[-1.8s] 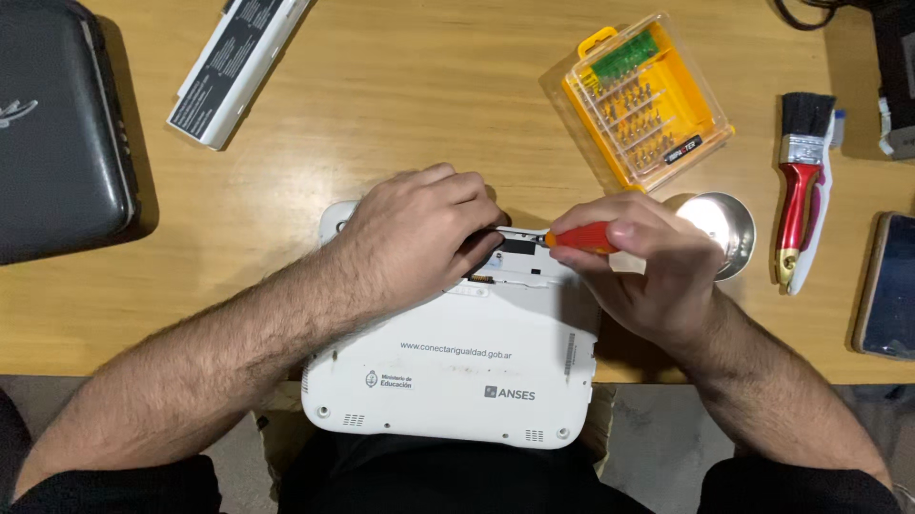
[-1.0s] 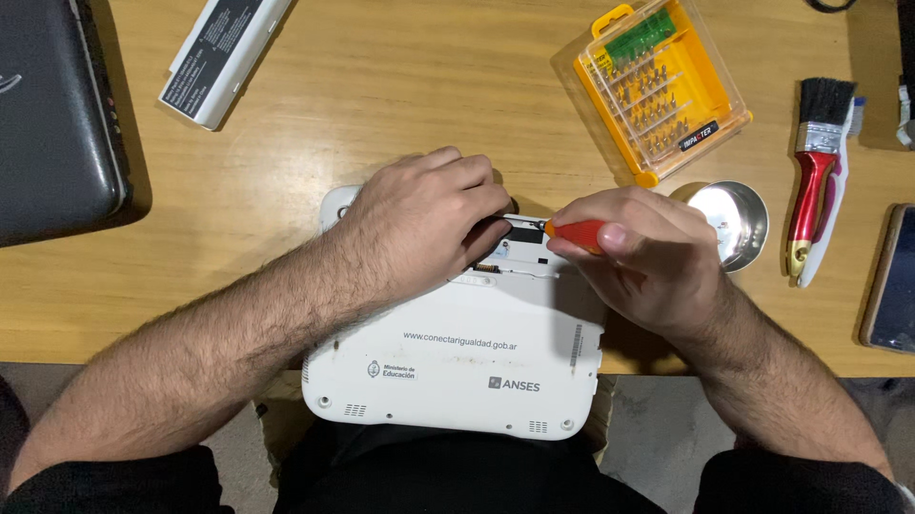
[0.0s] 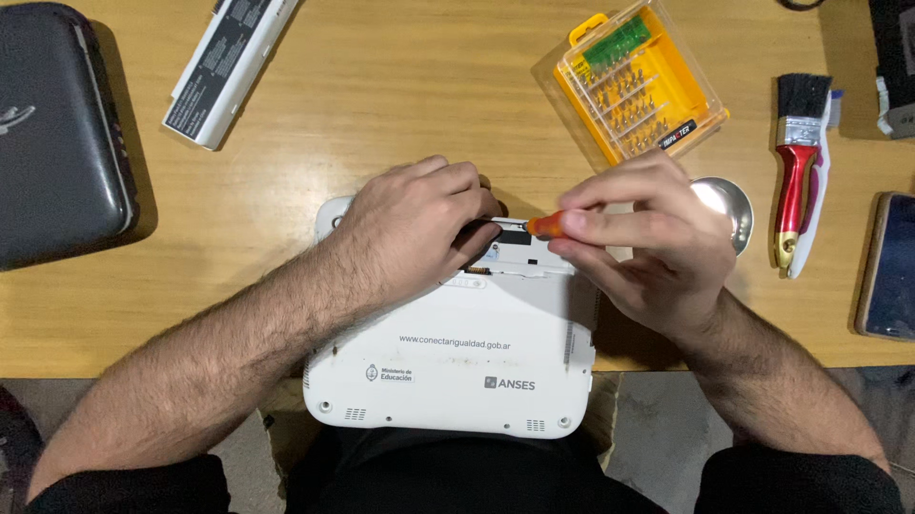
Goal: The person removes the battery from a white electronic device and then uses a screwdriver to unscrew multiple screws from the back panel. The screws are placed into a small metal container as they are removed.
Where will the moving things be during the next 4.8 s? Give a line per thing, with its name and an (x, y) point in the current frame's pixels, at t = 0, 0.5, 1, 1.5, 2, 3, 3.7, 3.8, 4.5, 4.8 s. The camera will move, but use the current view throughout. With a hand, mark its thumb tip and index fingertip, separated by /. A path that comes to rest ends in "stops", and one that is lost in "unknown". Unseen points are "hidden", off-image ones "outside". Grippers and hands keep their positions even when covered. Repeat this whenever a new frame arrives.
orange and red screwdriver: (549, 226) (552, 227) (549, 235) (557, 239) (561, 228) (582, 226) (614, 205) (644, 201) (687, 191) (617, 171)
small round metal container: (712, 217) (712, 217) (712, 217) (712, 217) (712, 217) (712, 217) (712, 217) (710, 219) (697, 235) (619, 208)
left hand: (499, 228)/(486, 218) (497, 227)/(488, 219) (496, 226)/(490, 218) (495, 230)/(488, 216) (492, 232)/(485, 216) (485, 225)/(486, 216) (534, 239)/(530, 231) (527, 235)/(521, 229) (476, 204)/(462, 189) (484, 210)/(466, 201)
right hand: (545, 237)/(570, 223) (578, 240)/(575, 224) (543, 265)/(557, 241) (563, 253)/(553, 237) (582, 234)/(569, 211) (584, 237)/(577, 208) (655, 198)/(635, 167) (686, 188)/(656, 155) (674, 262)/(691, 205) (589, 239)/(622, 186)

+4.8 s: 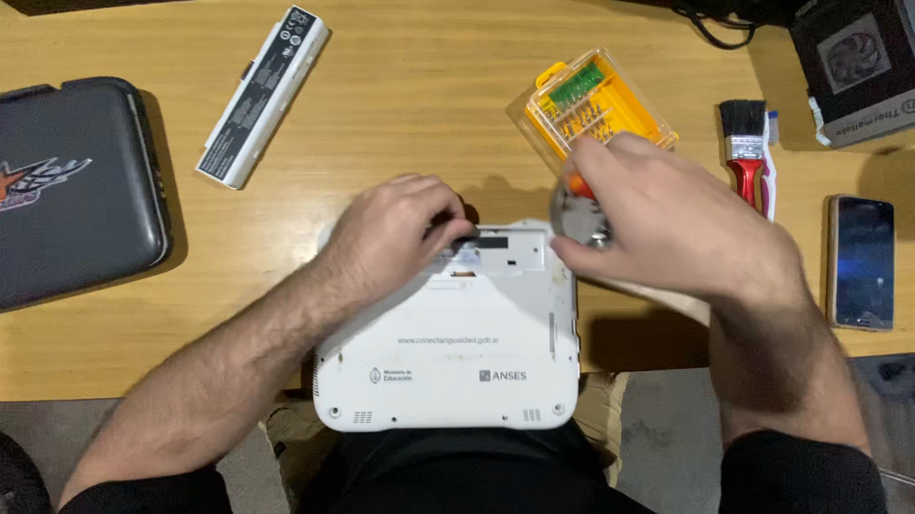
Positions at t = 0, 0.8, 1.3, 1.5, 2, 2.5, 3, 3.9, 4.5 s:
orange and red screwdriver: (579, 186) (514, 166) (488, 219) (483, 239) (480, 243) (478, 237) (472, 240) (473, 238) (482, 246)
small round metal container: (585, 217) (469, 187) stops
white netbook: (446, 324) (446, 324) (444, 332) (451, 336) (459, 338) stops
left hand: (471, 229)/(455, 221) (444, 194)/(450, 197) (435, 242)/(428, 232) (436, 244)/(431, 236) stops
right hand: (561, 245)/(585, 199) (507, 191)/(509, 155) (474, 238)/(500, 180) (463, 255)/(503, 226) (468, 252)/(498, 245) (464, 247)/(487, 232) (462, 247)/(475, 238) (495, 239)/(482, 226) (487, 264)/(492, 226)

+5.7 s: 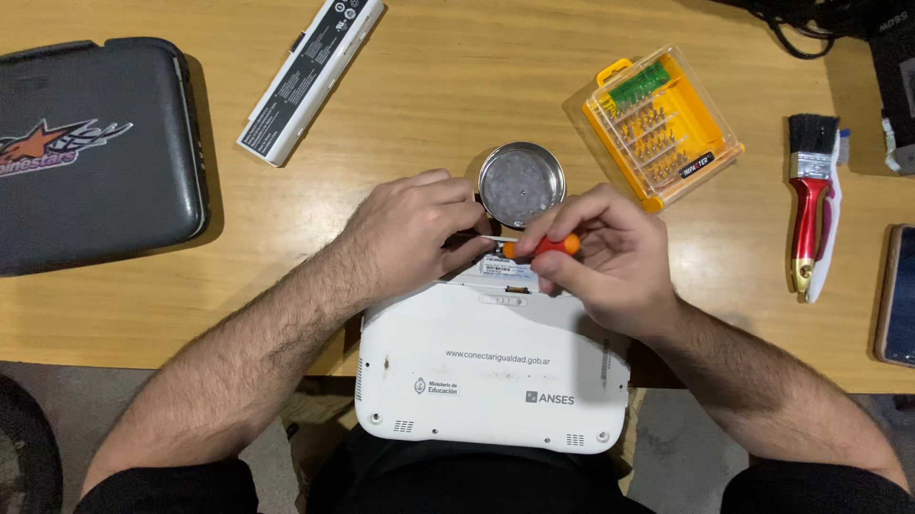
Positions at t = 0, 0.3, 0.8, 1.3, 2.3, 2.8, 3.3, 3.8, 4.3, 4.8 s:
orange and red screwdriver: (540, 248) (554, 253) (542, 257) (546, 257) (535, 252) (529, 253) (541, 255) (541, 263) (544, 267) (577, 241)
left hand: (484, 240)/(475, 234) (486, 240)/(476, 232) (485, 240)/(477, 232) (486, 240)/(478, 233) (485, 241)/(477, 232) (485, 239)/(475, 233) (484, 240)/(478, 231) (483, 240)/(479, 232) (483, 241)/(477, 232) (521, 239)/(504, 221)
right hand: (534, 262)/(555, 238) (529, 268)/(531, 240) (520, 276)/(522, 257) (521, 277)/(524, 258) (523, 265)/(542, 238) (532, 268)/(526, 242) (558, 261)/(528, 239) (551, 272)/(525, 248) (559, 283)/(527, 261) (614, 259)/(578, 234)

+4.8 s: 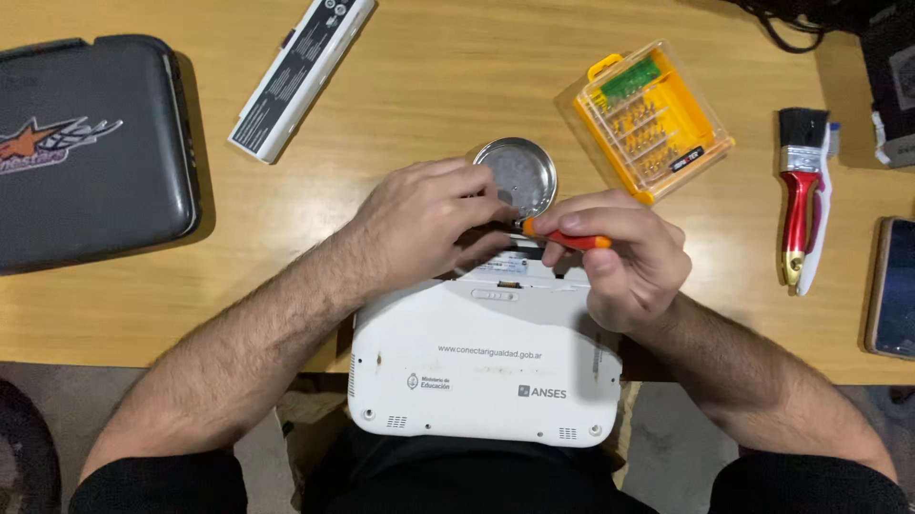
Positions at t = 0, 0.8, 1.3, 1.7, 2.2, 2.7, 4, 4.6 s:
orange and red screwdriver: (563, 236) (547, 243) (469, 234) (469, 236) (467, 236) (465, 241) (469, 236) (469, 244)
left hand: (511, 236)/(494, 218) (437, 245)/(448, 233) (443, 242)/(448, 234) (445, 255)/(446, 234) (447, 250)/(449, 236) (443, 249)/(447, 236) (467, 246)/(475, 234) (477, 258)/(473, 236)
right hand: (599, 253)/(564, 229) (534, 267)/(590, 213) (442, 245)/(471, 214) (453, 243)/(482, 224) (450, 243)/(480, 226) (457, 252)/(469, 239) (485, 235)/(467, 227) (472, 254)/(467, 236)

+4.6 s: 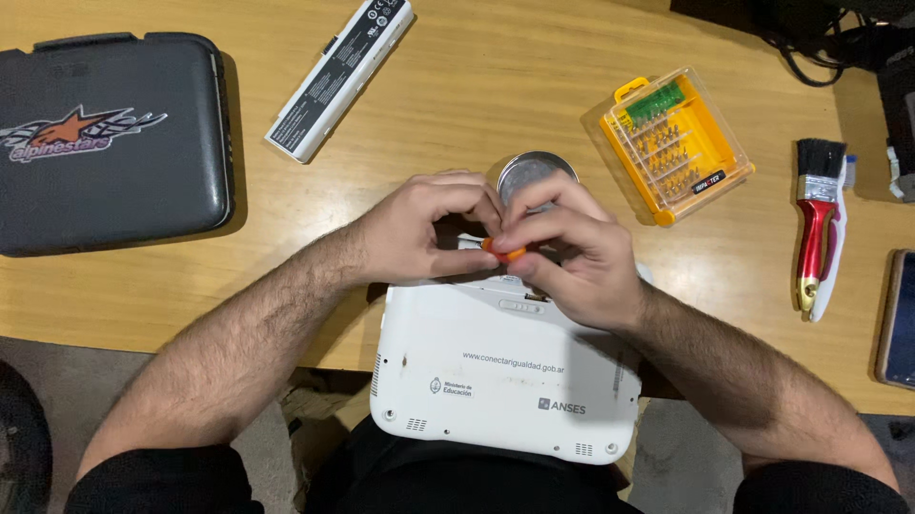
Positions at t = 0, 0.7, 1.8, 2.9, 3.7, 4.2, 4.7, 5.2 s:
orange and red screwdriver: (503, 250) (502, 247) (516, 232) (582, 194) (524, 225) (489, 237) (484, 245) (474, 252)
white netbook: (509, 346) (511, 346) (509, 346) (511, 347) (510, 349) (532, 361) stops
left hand: (506, 264)/(503, 243) (497, 264)/(500, 245) (488, 230)/(494, 233) (518, 211)/(515, 204) (448, 243)/(455, 234) (487, 254)/(478, 252) (455, 257)/(472, 242) (456, 258)/(458, 247)
right hand: (506, 260)/(501, 242) (503, 262)/(502, 236) (512, 248)/(503, 213) (584, 201)/(595, 169) (507, 235)/(546, 190) (483, 252)/(509, 204) (454, 257)/(482, 228) (468, 260)/(469, 239)

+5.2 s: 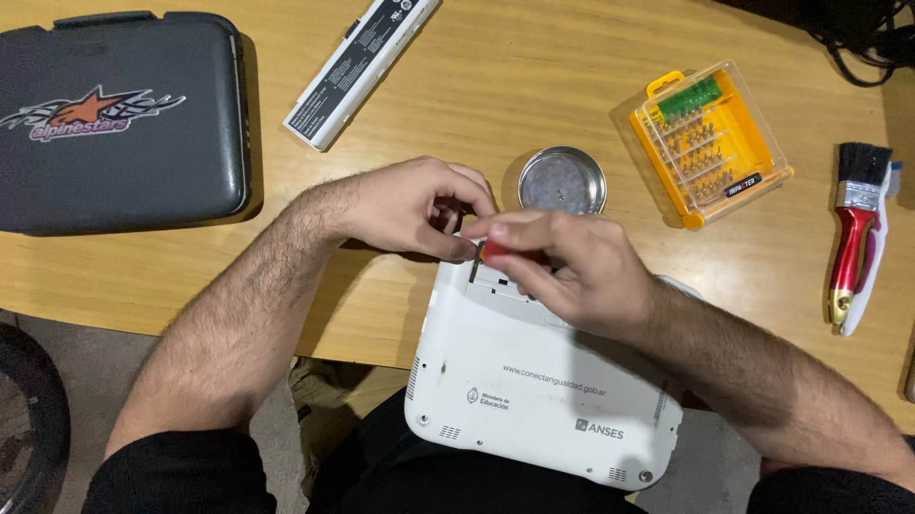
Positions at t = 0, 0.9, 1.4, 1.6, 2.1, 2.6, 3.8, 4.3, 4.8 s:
left hand: (473, 254)/(476, 242) (497, 280)/(473, 261) (494, 286)/(493, 252) (494, 284)/(490, 257) (511, 285)/(480, 252) (492, 279)/(481, 254) (498, 279)/(478, 255) (497, 286)/(477, 247) (493, 297)/(483, 240)
right hand: (487, 257)/(490, 236) (514, 242)/(503, 217) (499, 263)/(495, 236) (519, 246)/(491, 219) (498, 259)/(493, 234) (524, 238)/(494, 221) (514, 258)/(500, 213) (499, 259)/(498, 228) (494, 252)/(484, 209)

